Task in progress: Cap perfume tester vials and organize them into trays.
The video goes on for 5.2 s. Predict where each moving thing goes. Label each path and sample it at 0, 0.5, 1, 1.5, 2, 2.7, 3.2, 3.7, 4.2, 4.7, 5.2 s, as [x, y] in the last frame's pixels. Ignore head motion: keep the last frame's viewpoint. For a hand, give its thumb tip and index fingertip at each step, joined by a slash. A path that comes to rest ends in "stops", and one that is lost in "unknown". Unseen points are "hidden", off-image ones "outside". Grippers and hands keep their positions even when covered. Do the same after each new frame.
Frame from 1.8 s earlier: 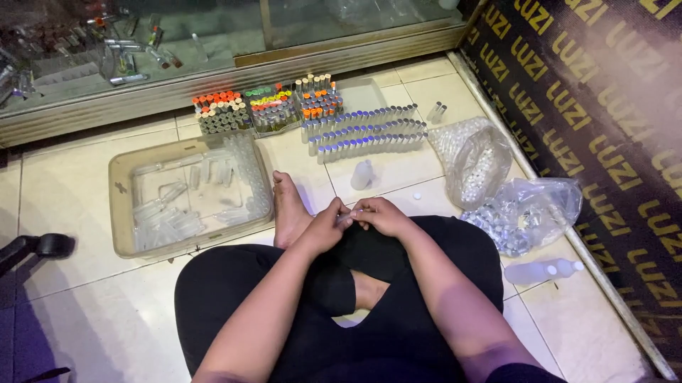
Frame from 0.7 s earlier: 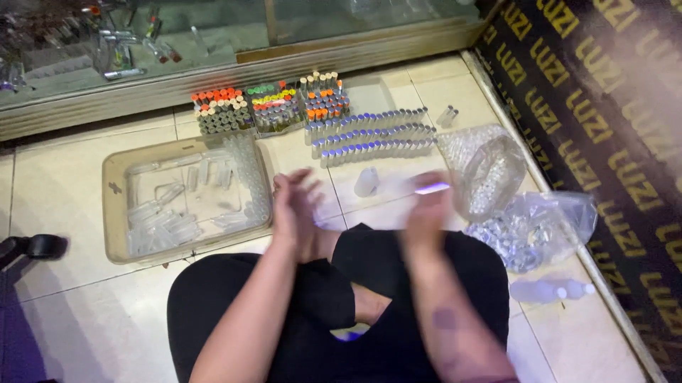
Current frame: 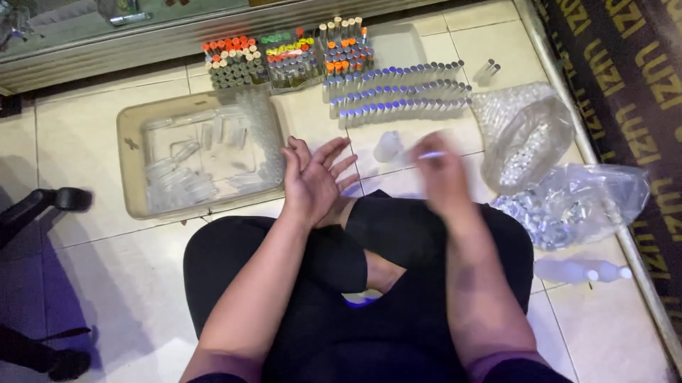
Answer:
clear perfume tester vial with silver cap: [420, 157] [423, 172] [355, 193] [404, 174] [342, 207] [354, 204] [325, 212] [382, 196] [342, 217] [385, 195] [356, 202]
left hand: [278, 147]/[341, 138] [280, 146]/[336, 136] [302, 155]/[359, 153] [292, 149]/[359, 152] [299, 153]/[369, 161] [287, 144]/[363, 156] [284, 140]/[368, 152] [280, 145]/[354, 144] stops
right hand: [416, 154]/[416, 152] [424, 171]/[423, 167] [357, 194]/[352, 176] [398, 170]/[400, 163] [348, 206]/[347, 200] [354, 205]/[351, 204] [325, 212]/[335, 213] [383, 198]/[381, 191] [349, 216]/[346, 203] [359, 213]/[361, 207] [361, 206]/[361, 199]

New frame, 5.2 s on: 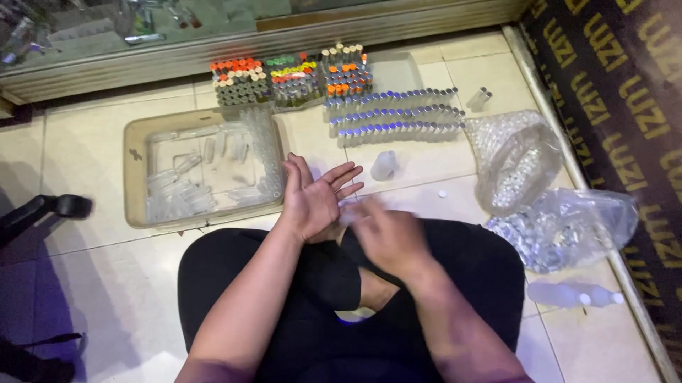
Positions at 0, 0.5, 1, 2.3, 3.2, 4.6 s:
clear perfume tester vial with silver cap: [354, 215] [368, 214] [362, 214] [367, 217] [367, 215] [345, 218]
left hand: [281, 160]/[354, 164] [283, 161]/[355, 162] [288, 165]/[359, 172] [292, 166]/[364, 173] [304, 168]/[369, 180] [295, 162]/[369, 170]
right hand: [358, 220]/[358, 213] [367, 211]/[366, 205] [371, 216]/[369, 212] [357, 219]/[359, 215] [365, 218]/[367, 214] [333, 222]/[344, 215]

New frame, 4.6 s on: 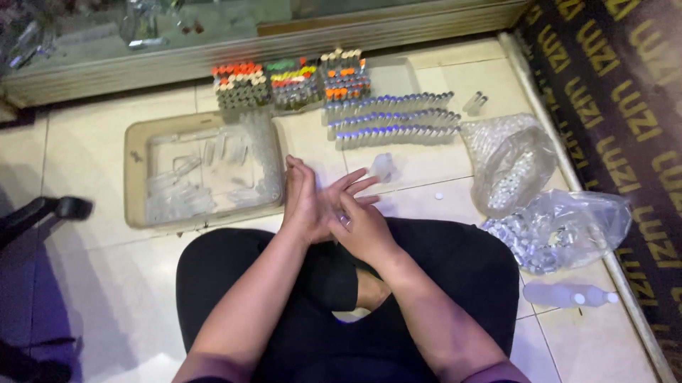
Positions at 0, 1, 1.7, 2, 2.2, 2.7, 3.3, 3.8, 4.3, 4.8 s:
clear perfume tester vial with silver cap: [342, 217] [344, 225] [366, 224] [371, 217] [344, 228] [341, 228] [337, 222] [355, 222] [337, 221] [347, 218]
left hand: [293, 162]/[366, 171] [287, 165]/[357, 169] [277, 161]/[350, 155] [279, 162]/[347, 159] [284, 164]/[356, 164] [290, 161]/[365, 164] [302, 162]/[374, 174] [298, 167]/[368, 178] stops
right hand: [331, 221]/[341, 215] [336, 226]/[342, 223] [357, 221]/[357, 222] [362, 212]/[365, 213] [332, 230]/[336, 226] [323, 224]/[324, 217] [311, 233]/[325, 218] [340, 219]/[343, 219] [327, 228]/[332, 223] [335, 215]/[339, 203]

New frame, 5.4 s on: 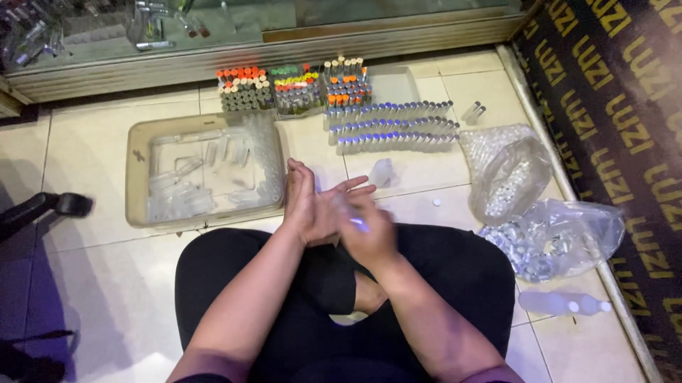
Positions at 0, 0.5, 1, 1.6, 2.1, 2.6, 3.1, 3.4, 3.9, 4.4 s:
clear perfume tester vial with silver cap: [351, 215] [348, 237] [334, 227] [338, 230] [362, 231] [361, 227] [347, 224] [346, 225] [366, 220] [353, 225]
left hand: [293, 163]/[367, 178] [288, 168]/[364, 177] [288, 162]/[368, 175] [281, 160]/[369, 167] [281, 163]/[359, 166] [290, 168]/[363, 175] [306, 170]/[372, 183] [302, 170]/[371, 182] [302, 168]/[369, 180] [298, 172]/[364, 184]
right hand: [338, 210]/[342, 202] [336, 241]/[336, 232] [322, 229]/[325, 222] [321, 229]/[323, 221] [349, 226]/[350, 219] [350, 226]/[346, 219] [334, 226]/[340, 225] [333, 228]/[338, 225] [354, 214]/[357, 212] [338, 229]/[337, 219]

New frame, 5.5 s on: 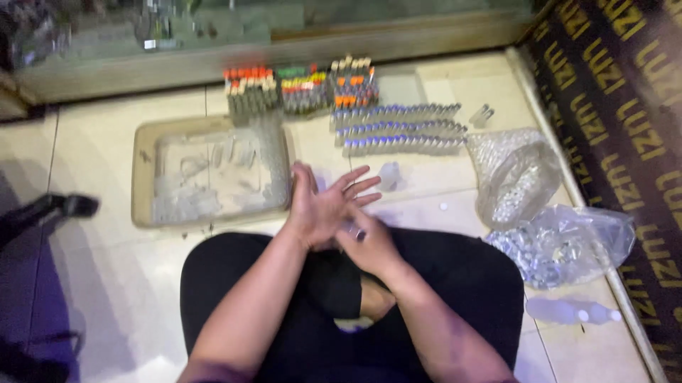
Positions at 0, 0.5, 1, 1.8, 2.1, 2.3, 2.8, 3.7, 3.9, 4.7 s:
clear perfume tester vial with silver cap: [354, 230] [371, 233] [374, 220] [371, 209] [374, 208] [360, 218] [362, 228] [359, 226] [376, 211] [377, 204]
left hand: [290, 165]/[366, 167] [284, 163]/[355, 163] [299, 168]/[364, 174] [306, 172]/[367, 182] [309, 169]/[369, 182] [305, 165]/[368, 176] [299, 160]/[355, 171] [300, 161]/[358, 171] [302, 165]/[354, 175] [309, 169]/[367, 180]
right hand: [338, 228]/[338, 219] [354, 223]/[353, 217] [355, 214]/[352, 209] [352, 209]/[350, 203] [352, 206]/[350, 199] [337, 220]/[334, 211] [342, 219]/[345, 203] [341, 221]/[341, 209] [358, 208]/[356, 200] [352, 208]/[354, 198]

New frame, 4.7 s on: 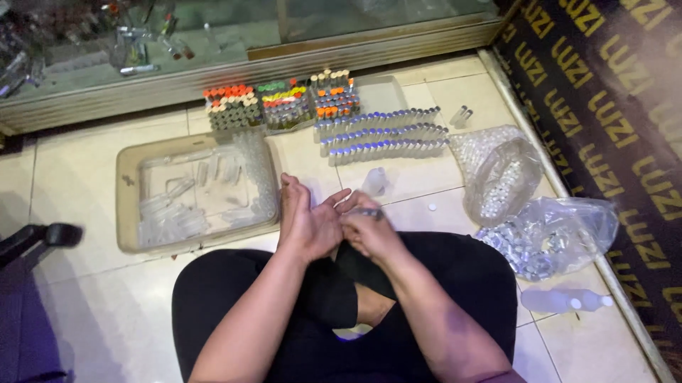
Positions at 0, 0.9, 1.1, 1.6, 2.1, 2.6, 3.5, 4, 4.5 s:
clear perfume tester vial with silver cap: [363, 213] [352, 216] [346, 222] [352, 225] [344, 234] [341, 244] [346, 242] [339, 250] [356, 254]
left hand: [294, 183]/[353, 190] [280, 184]/[348, 187] [287, 186]/[355, 192] [286, 182]/[348, 187] [288, 182]/[356, 189] [296, 180]/[369, 195] [293, 185]/[364, 193] [298, 183]/[382, 207] [293, 177]/[357, 183]
right hand: [339, 218]/[341, 208] [330, 224]/[329, 214] [322, 237]/[327, 243] [343, 223]/[332, 225] [352, 226]/[320, 227] [321, 265]/[332, 256] [331, 272]/[344, 257] [324, 272]/[327, 256] [324, 272]/[325, 258]

